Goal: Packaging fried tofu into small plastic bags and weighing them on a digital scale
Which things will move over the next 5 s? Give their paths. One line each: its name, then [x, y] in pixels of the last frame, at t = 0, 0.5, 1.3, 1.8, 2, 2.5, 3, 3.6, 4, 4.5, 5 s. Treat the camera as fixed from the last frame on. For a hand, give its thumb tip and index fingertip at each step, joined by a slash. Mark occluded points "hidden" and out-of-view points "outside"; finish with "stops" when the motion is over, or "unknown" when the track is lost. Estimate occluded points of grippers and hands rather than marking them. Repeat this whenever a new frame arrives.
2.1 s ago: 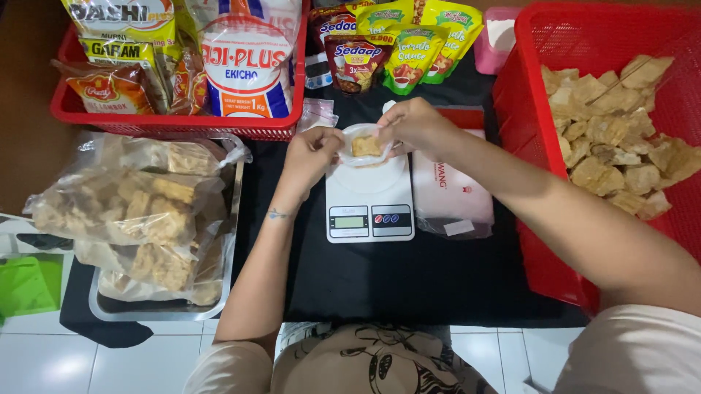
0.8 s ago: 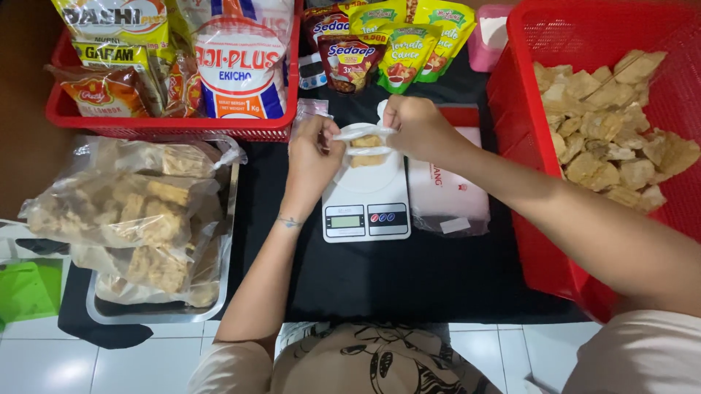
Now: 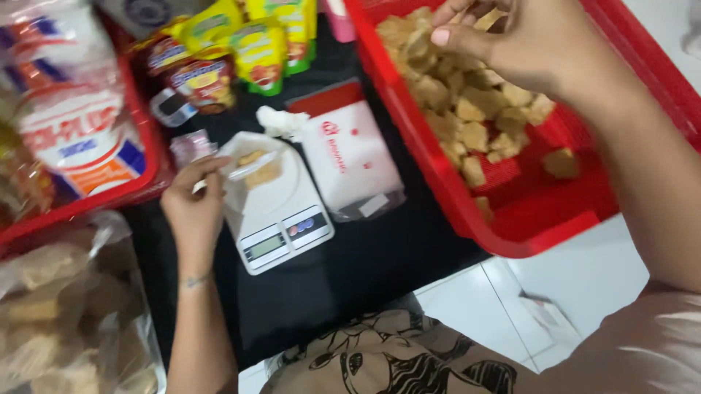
left hand: [211, 175]/[227, 161] [220, 179]/[228, 156] [223, 181]/[234, 157] [224, 179]/[235, 157] [220, 180]/[233, 159] [221, 181]/[231, 161] [221, 184]/[228, 160] [221, 184]/[234, 161] [228, 180]/[238, 158] stops
right hand: [436, 37]/[439, 27] [507, 114]/[517, 129] [489, 124]/[494, 134] [474, 98]/[471, 96] [446, 67]/[449, 53] [268, 123]/[266, 110] [246, 150]/[248, 153] [353, 69]/[349, 57] [490, 68]/[482, 71] [491, 124]/[486, 122] [483, 154]/[486, 124]

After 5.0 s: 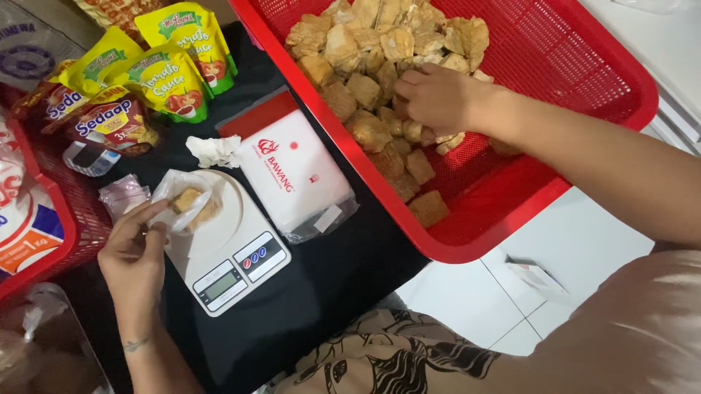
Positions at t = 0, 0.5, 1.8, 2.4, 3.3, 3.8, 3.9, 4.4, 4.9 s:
small clear plastic bag: [192, 205] [191, 207] [170, 214] [170, 217] [167, 217] [164, 229] [165, 229] [166, 226] [177, 220]
square fried tofu piece: [403, 106] [409, 97] [178, 117] [125, 155] [177, 204] [160, 225] [164, 223] [148, 223] [172, 214]
left hand: [156, 227]/[163, 203] [156, 229]/[163, 203] [144, 237]/[155, 210] [149, 232]/[152, 211] [152, 232]/[143, 204] [148, 237]/[142, 209] [148, 236]/[142, 209] [162, 227]/[138, 206] [154, 228]/[146, 212]
right hand: [427, 141]/[425, 110] [441, 148]/[450, 123] [211, 110]/[204, 97] [151, 146]/[153, 138] [173, 194]/[192, 161] [172, 219]/[172, 217] [178, 215]/[173, 212] [145, 206]/[166, 210] [202, 202]/[192, 199]

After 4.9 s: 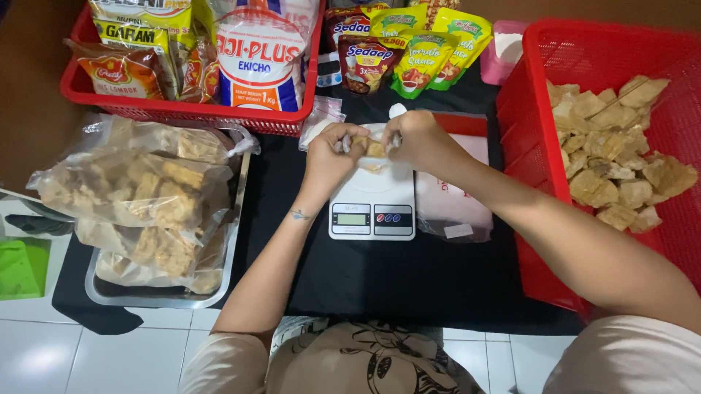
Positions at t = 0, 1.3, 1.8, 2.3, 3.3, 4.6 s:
small clear plastic bag: [371, 153] [394, 155] [395, 154] [394, 156] [395, 153] [399, 161]
oblong fried tofu piece: hidden hidden [667, 220] [667, 220] [634, 230] [654, 200]
left hand: [361, 147]/[368, 133] [368, 143]/[382, 139] [360, 145]/[380, 135] [363, 146]/[375, 138] [368, 145]/[379, 134] [375, 151]/[386, 144]
right hand: [391, 154]/[385, 147] [477, 134]/[472, 124] outside outside/[696, 226] [629, 239]/[652, 245] [680, 204]/[681, 199]

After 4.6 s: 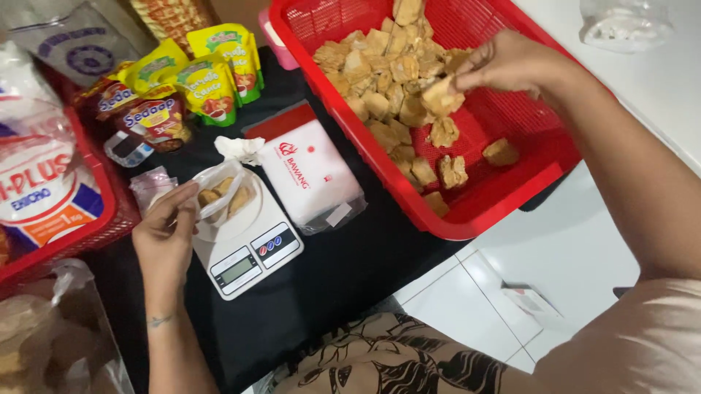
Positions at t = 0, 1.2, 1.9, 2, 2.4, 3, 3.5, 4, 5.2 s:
small clear plastic bag: [222, 196] [211, 195] [211, 200] [210, 199] [210, 206] [212, 201] [217, 199] [209, 202] [210, 194]
oblong fried tofu piece: [441, 96] [265, 88] [211, 135] [203, 150] [205, 190] [215, 197] [222, 191] [206, 194] [204, 191]
left hand: [189, 203]/[197, 189] [189, 210]/[193, 192] [187, 222]/[191, 192] [186, 222]/[190, 193] [190, 222]/[184, 191] [196, 221]/[190, 188] [192, 221]/[185, 185] [182, 216]/[181, 188] [181, 216]/[185, 187]
right hand: [454, 90]/[455, 86] [271, 82]/[269, 74] [213, 134]/[207, 117] [207, 147]/[202, 139] [207, 198]/[201, 172] [207, 189]/[207, 188] [220, 179]/[206, 175] [204, 190]/[194, 180] [352, 88]/[343, 85]

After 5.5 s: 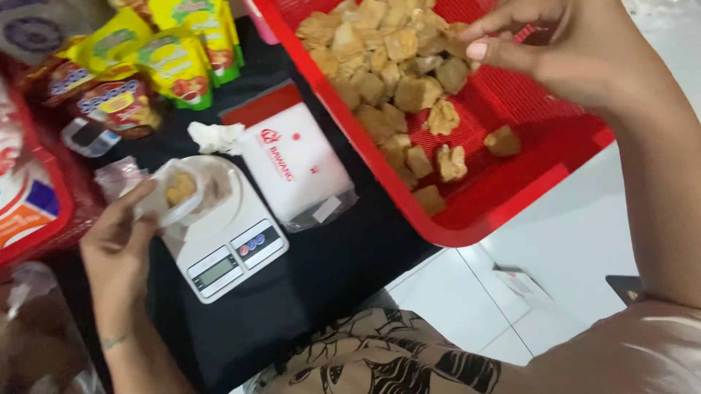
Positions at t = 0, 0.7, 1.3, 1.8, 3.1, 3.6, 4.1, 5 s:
rounded fried tofu piece: [502, 141] [502, 141] [503, 142] [508, 138] [226, 96] [101, 133] [81, 155] [131, 211]
left hand: [152, 216]/[152, 186] [126, 202]/[124, 204] [115, 199]/[122, 209] [119, 217]/[110, 209] [113, 216]/[105, 205] [120, 218]/[115, 205] [120, 212]/[121, 202] [144, 216]/[160, 217]
right hand: [468, 52]/[463, 37] [506, 131]/[513, 122] [502, 152]/[521, 142] [520, 138]/[530, 125] [269, 87]/[284, 84] [162, 120]/[164, 110] [138, 141]/[148, 132] [163, 199]/[150, 187]

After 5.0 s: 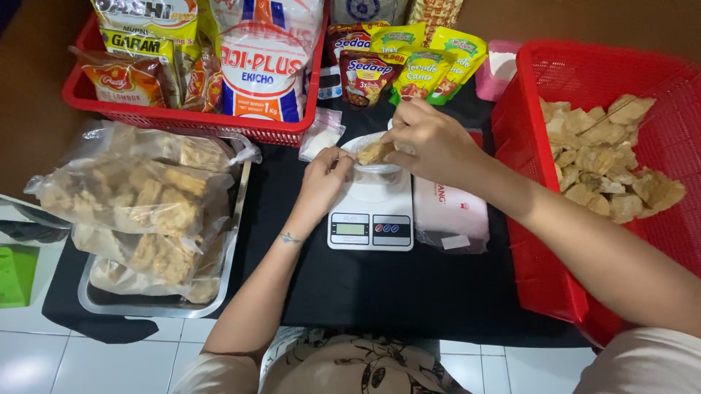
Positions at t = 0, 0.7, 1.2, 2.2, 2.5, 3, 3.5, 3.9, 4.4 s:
small clear plastic bag: [372, 160] [373, 159] [376, 160] [381, 159] [384, 158] [384, 157] [386, 160] [383, 163] [386, 166]
left hand: [351, 158]/[353, 165] [354, 156]/[358, 165] [350, 151]/[349, 153] [363, 154]/[358, 148] [362, 152]/[360, 145] [358, 144]/[358, 129] [363, 157]/[359, 135] [361, 154]/[364, 131] [360, 150]/[385, 143]
right hand: [387, 156]/[392, 143] [374, 166]/[375, 156] [378, 142]/[379, 128] [412, 150]/[410, 127] [415, 150]/[408, 122] [414, 143]/[408, 120] [412, 152]/[396, 126] [411, 150]/[401, 114] [405, 146]/[400, 127]

